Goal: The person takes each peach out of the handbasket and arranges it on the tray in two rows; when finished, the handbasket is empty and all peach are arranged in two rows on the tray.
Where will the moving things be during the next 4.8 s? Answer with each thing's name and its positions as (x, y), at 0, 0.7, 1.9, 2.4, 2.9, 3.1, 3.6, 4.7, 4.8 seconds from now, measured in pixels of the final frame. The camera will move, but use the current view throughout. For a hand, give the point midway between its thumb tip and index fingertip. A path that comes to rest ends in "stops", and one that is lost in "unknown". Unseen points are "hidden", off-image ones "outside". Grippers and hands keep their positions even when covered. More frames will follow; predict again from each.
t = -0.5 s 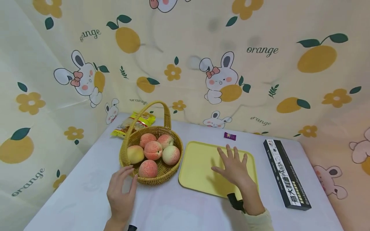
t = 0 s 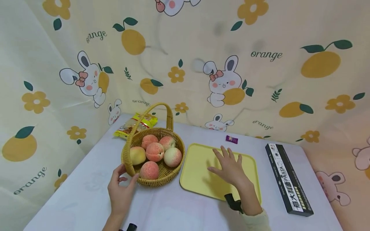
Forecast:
pink peach: (155, 152) (155, 152) (155, 152) (155, 152) (154, 153) (155, 152) (155, 152) (180, 138) (183, 138)

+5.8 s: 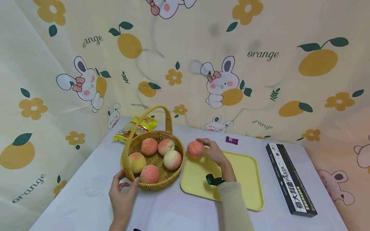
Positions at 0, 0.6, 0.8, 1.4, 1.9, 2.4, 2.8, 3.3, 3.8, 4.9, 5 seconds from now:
right hand: (200, 146) (200, 149) (201, 150) (201, 148) (201, 149) (200, 149) (199, 148) (199, 142) (181, 143) (169, 159) (168, 161)

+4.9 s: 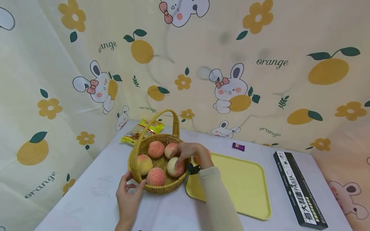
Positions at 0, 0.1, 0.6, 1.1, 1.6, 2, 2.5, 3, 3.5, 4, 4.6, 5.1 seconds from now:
pale cream and pink peach: (176, 167) (174, 168) (173, 169) (173, 170) (173, 168) (172, 168) (172, 164) (186, 152) (213, 154) (227, 162) stops
right hand: (176, 162) (174, 164) (173, 166) (173, 166) (172, 166) (172, 166) (172, 162) (187, 149) (215, 150) (228, 158) stops

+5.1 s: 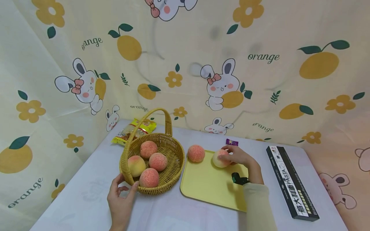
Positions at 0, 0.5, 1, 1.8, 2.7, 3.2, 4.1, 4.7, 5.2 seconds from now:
pink peach: (158, 162) (158, 162) (158, 162) (158, 162) (158, 162) (158, 162) (158, 161) (157, 160) (167, 148)
right hand: (223, 154) (223, 155) (222, 156) (222, 148) (173, 143) (158, 152) (158, 159) (159, 156) (169, 145)

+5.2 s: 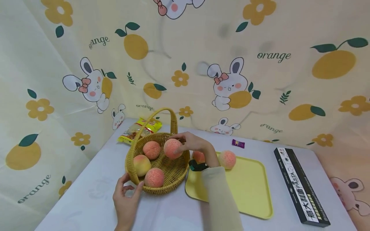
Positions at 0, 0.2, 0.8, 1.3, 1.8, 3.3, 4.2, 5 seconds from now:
pink peach: (173, 148) (187, 146) (234, 151) (250, 160) (251, 165) stops
right hand: (175, 145) (189, 143) (236, 149) (252, 158) (254, 162) (254, 161) (240, 145) (173, 140)

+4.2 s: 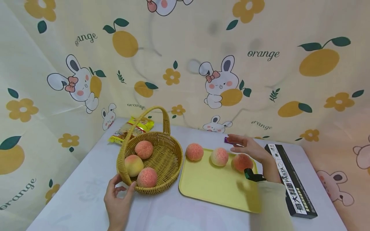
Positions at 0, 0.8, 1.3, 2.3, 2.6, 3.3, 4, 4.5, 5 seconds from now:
pink peach: (144, 150) (144, 150) (144, 150) (144, 150) (143, 150) (144, 150) (146, 149) (149, 141) (171, 140)
right hand: (232, 142) (166, 139) (151, 139) (149, 141) (148, 144) (146, 147) (147, 145) (151, 138) (174, 136)

